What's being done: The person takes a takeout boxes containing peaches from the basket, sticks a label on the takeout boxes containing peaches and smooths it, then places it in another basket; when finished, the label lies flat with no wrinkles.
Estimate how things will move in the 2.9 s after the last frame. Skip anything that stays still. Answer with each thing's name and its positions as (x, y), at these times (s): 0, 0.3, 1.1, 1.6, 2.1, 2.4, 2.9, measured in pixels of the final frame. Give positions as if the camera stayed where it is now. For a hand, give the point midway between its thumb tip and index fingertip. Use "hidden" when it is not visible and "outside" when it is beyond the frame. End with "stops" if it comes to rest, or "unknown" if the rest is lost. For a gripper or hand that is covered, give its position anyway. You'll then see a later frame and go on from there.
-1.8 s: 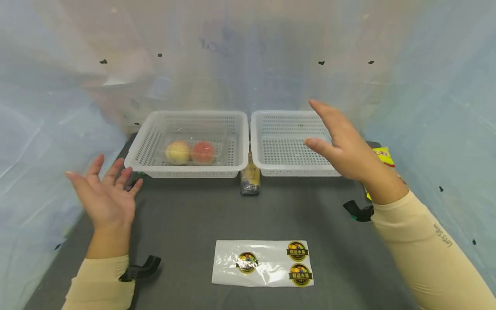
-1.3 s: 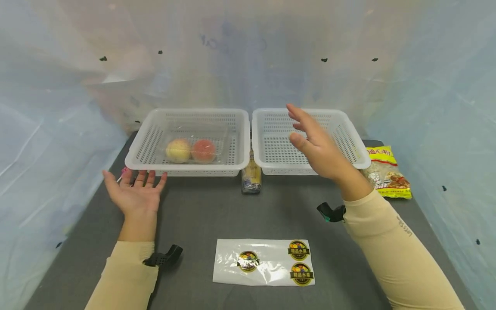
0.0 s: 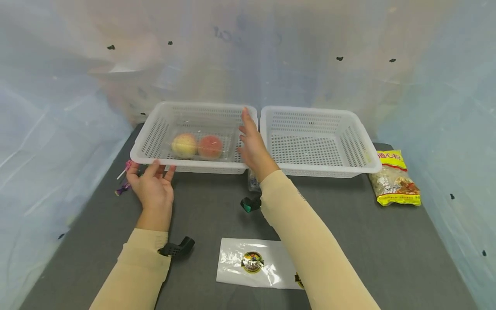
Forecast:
clear plastic box of peaches: (202, 138) (202, 138) (197, 137) (192, 137) (192, 138) (192, 138) (197, 115)
right hand: (241, 110) (233, 115) (220, 133) (216, 129) (214, 130) (215, 128) (231, 115)

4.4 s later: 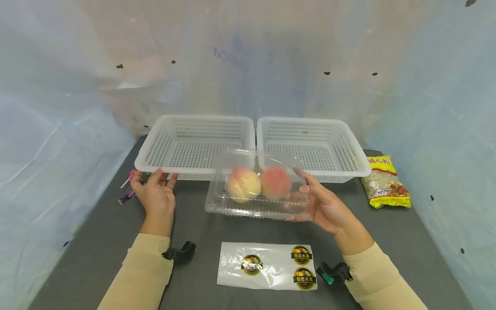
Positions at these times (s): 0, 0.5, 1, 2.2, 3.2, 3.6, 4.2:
clear plastic box of peaches: (260, 183) (276, 212) stops
white label backing sheet: (267, 266) (267, 266) (267, 266) (273, 268) (304, 286) (304, 247) (286, 180)
round black and gold fruit label: (251, 264) (251, 264) (251, 264) (258, 268) (284, 286) (278, 239) (265, 177)
left hand: (146, 167) (146, 167) (147, 168) (217, 243) (247, 283) (247, 231) (236, 172)
right hand: (295, 179) (308, 205) (309, 206) (315, 212) (334, 187) (342, 166) (351, 149)

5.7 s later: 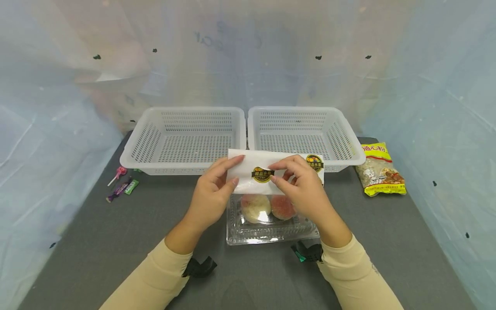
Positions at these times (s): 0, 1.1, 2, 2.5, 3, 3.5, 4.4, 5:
white label backing sheet: (275, 172) (272, 192) (285, 286) stops
round black and gold fruit label: (262, 175) (278, 174) (287, 181) (279, 190) (271, 195) (267, 199) (270, 204) (269, 203)
left hand: (237, 170) (237, 190) (244, 283) (232, 251) (255, 198) (261, 197) (264, 204) (264, 207)
right hand: (268, 174) (283, 169) (293, 181) (284, 190) (274, 196) (269, 198) (268, 201) (270, 205)

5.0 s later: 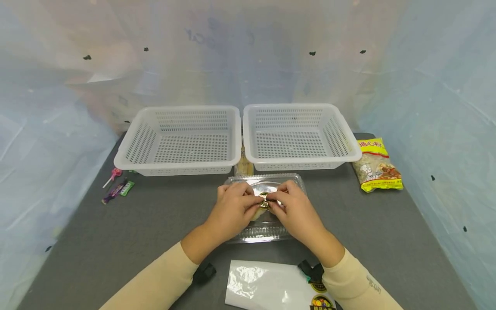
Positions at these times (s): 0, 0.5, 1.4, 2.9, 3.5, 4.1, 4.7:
left hand: (259, 205) (260, 212) (255, 222) (255, 226) (232, 203) (222, 205) (227, 207)
right hand: (265, 204) (264, 208) (272, 211) (275, 219) (315, 175) (361, 162) (352, 154)

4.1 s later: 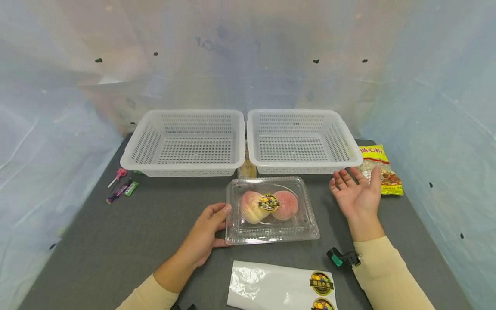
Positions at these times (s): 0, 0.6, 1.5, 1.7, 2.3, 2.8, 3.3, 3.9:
clear plastic box of peaches: (271, 209) (271, 208) (273, 209) (273, 211) (279, 209) (283, 182) (281, 152) (288, 136)
round black and gold fruit label: (269, 203) (271, 202) (270, 203) (270, 204) (277, 201) (280, 174) (278, 143) (289, 126)
left hand: (225, 206) (230, 209) (236, 208) (236, 209) (237, 202) (239, 175) (244, 147) (255, 124)
right hand: (362, 167) (353, 159) (348, 158) (346, 159) (340, 160) stops

